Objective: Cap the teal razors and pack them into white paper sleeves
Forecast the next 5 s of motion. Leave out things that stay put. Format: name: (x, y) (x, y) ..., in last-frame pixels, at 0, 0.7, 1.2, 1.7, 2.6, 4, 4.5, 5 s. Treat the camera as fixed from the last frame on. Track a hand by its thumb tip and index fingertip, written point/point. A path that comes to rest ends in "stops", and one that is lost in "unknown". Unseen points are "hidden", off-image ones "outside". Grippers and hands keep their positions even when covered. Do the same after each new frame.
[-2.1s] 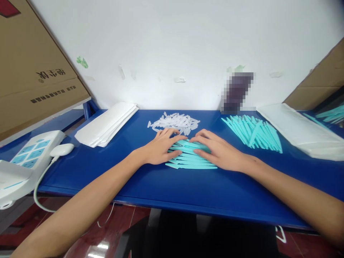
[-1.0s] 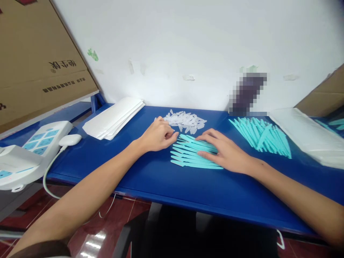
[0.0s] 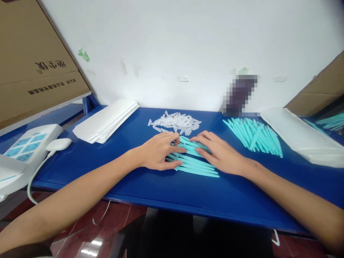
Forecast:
small bunch of teal razors: hidden (194, 144) (194, 142) (194, 141) (198, 140) (231, 151) hidden hidden
left hand: (183, 164)/(186, 153) (186, 169)/(189, 153) (186, 162)/(189, 146) (186, 162)/(189, 148) (187, 156)/(189, 140) (187, 159)/(190, 142) (189, 166)/(195, 141) (187, 181)/(196, 145)
right hand: (197, 149)/(189, 142) (197, 146)/(192, 142) (199, 146)/(192, 141) (198, 146)/(192, 140) (204, 143)/(201, 141) (223, 148)/(239, 153) (209, 138)/(214, 138) (197, 171)/(196, 155)

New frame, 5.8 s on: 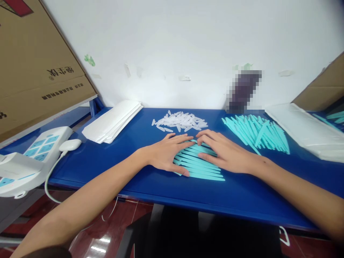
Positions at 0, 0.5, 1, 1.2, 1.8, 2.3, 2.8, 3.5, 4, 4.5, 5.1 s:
teal razor: hidden hidden hidden (202, 145) (195, 142) (197, 136) (198, 132) (199, 129) (199, 138) stops
teal razor: hidden hidden hidden hidden (195, 143) (195, 143) (195, 143) (195, 143) (195, 143) (195, 143) (200, 126)
clear razor cap: hidden hidden hidden hidden hidden hidden (173, 122) (182, 127) (185, 135) stops
left hand: (188, 177)/(198, 142) (189, 177)/(198, 142) (189, 177)/(198, 143) (190, 177)/(198, 143) (171, 131)/(172, 130) (172, 127)/(173, 129) (175, 121)/(173, 120) (182, 129)/(180, 128) (175, 134)/(182, 133) (173, 133)/(177, 134) (176, 127)/(176, 125)
right hand: (200, 155)/(198, 149) (201, 151)/(199, 148) (202, 146)/(200, 144) (205, 141)/(203, 140) (201, 144)/(205, 147) (205, 137)/(206, 141) (207, 133)/(209, 137) (206, 133)/(205, 135) (203, 138)/(207, 136) (202, 145)/(209, 149) (210, 132)/(212, 135)

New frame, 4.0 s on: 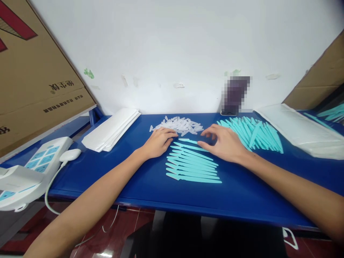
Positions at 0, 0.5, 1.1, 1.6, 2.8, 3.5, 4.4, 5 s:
teal razor: (191, 146) (191, 147) (195, 130) (191, 133) (191, 148) hidden hidden hidden
teal razor: (191, 152) (191, 152) (191, 152) (191, 152) (191, 152) (190, 147) (189, 138) (191, 142)
clear razor cap: hidden hidden hidden hidden hidden (159, 135) (168, 135) (178, 139)
left hand: (172, 139)/(179, 137) (170, 138)/(174, 139) (172, 132)/(172, 131) (174, 133)/(173, 132) unknown
right hand: (199, 141)/(202, 139) (199, 149)/(205, 152) (205, 136)/(207, 138) (205, 135)/(205, 138) (203, 149)/(203, 150) (203, 151)/(206, 154) (203, 139)/(203, 142) (201, 144)/(202, 147)

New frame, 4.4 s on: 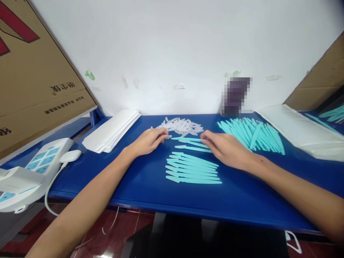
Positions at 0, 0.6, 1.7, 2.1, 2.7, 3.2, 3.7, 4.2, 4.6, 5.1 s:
teal razor: (193, 158) (193, 158) (193, 144) (192, 142) (191, 141) (192, 145) hidden hidden hidden hidden
teal razor: (192, 162) (192, 162) (192, 162) (192, 162) (192, 162) (192, 162) (192, 160) (192, 143) (193, 137) (190, 134)
clear razor cap: (169, 137) (178, 141) hidden hidden hidden hidden hidden hidden hidden hidden
clear razor cap: hidden hidden (171, 133) (174, 134) (177, 136) hidden hidden hidden hidden hidden
left hand: (167, 136)/(167, 140) (175, 139)/(175, 141) (172, 134)/(170, 129) (174, 133)/(171, 133) (176, 137)/(173, 136) (172, 138)/(174, 137) (167, 139)/(171, 137) (168, 139)/(172, 139) (168, 135)/(171, 129) (174, 134)/(171, 132)
right hand: (204, 141)/(204, 144) (202, 146)/(203, 149) (203, 153)/(208, 156) (203, 147)/(204, 150) (204, 144)/(203, 146) (204, 150)/(205, 151) (203, 162)/(205, 165) (205, 151)/(208, 154) (205, 141)/(199, 136) (206, 137)/(199, 135)

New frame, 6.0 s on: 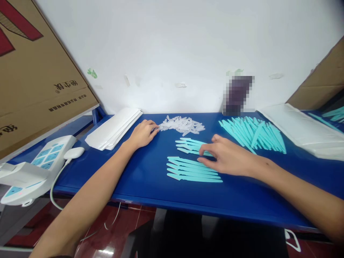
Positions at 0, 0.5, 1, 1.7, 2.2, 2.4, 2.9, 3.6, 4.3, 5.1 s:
teal razor: (191, 162) (194, 160) (195, 134) (197, 143) hidden hidden hidden hidden hidden hidden
teal razor: (192, 168) (192, 168) (192, 168) (192, 168) (192, 165) (193, 163) (193, 138) stops
clear razor cap: hidden (162, 130) (173, 128) (184, 141) hidden hidden hidden hidden hidden hidden
clear razor cap: hidden hidden hidden hidden hidden hidden (165, 134) (172, 138) (173, 137) (174, 136)
left hand: (158, 130)/(159, 129) (161, 131)/(162, 132) (170, 128)/(173, 129) (183, 142)/(186, 143) (169, 134)/(173, 129) (168, 135)/(173, 132) (164, 136)/(167, 134) (171, 142)/(172, 143) (171, 138)/(171, 140) (174, 139)/(174, 137)
right hand: (199, 159)/(202, 158) (205, 162)/(207, 164) (207, 141)/(208, 144) (202, 145)/(207, 147) (199, 168)/(199, 165) (203, 166)/(206, 168) (204, 141)/(203, 141) (206, 140)/(200, 140) stops

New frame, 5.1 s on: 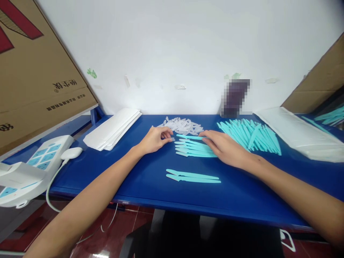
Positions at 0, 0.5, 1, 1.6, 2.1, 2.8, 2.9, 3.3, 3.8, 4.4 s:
teal razor: (192, 137) (191, 136) (191, 135) (190, 135) (192, 141) (197, 143) stops
pair of teal razors: (192, 177) (192, 177) (192, 177) (192, 177) (192, 177) (192, 177) (192, 177) (194, 184) (205, 190) (197, 166)
clear razor cap: (173, 137) (174, 135) (177, 135) (176, 133) (180, 139) hidden hidden hidden hidden hidden
clear razor cap: hidden hidden hidden hidden hidden hidden hidden (161, 134) (158, 142) (160, 140)
left hand: (173, 140)/(173, 138) (173, 137)/(173, 133) (175, 137)/(174, 136) (181, 136)/(180, 132) (180, 141)/(175, 143) (155, 127)/(155, 127) (159, 130)/(157, 128) (159, 134)/(160, 135) (164, 135)/(163, 136) (159, 143)/(160, 141)
right hand: (204, 139)/(198, 138) (204, 139)/(197, 137) (205, 138)/(198, 136) (203, 140)/(195, 137) (202, 141)/(197, 142) (195, 167)/(194, 163) (193, 182)/(193, 172) (200, 185)/(202, 183) (217, 194)/(216, 188) (201, 168)/(210, 171)

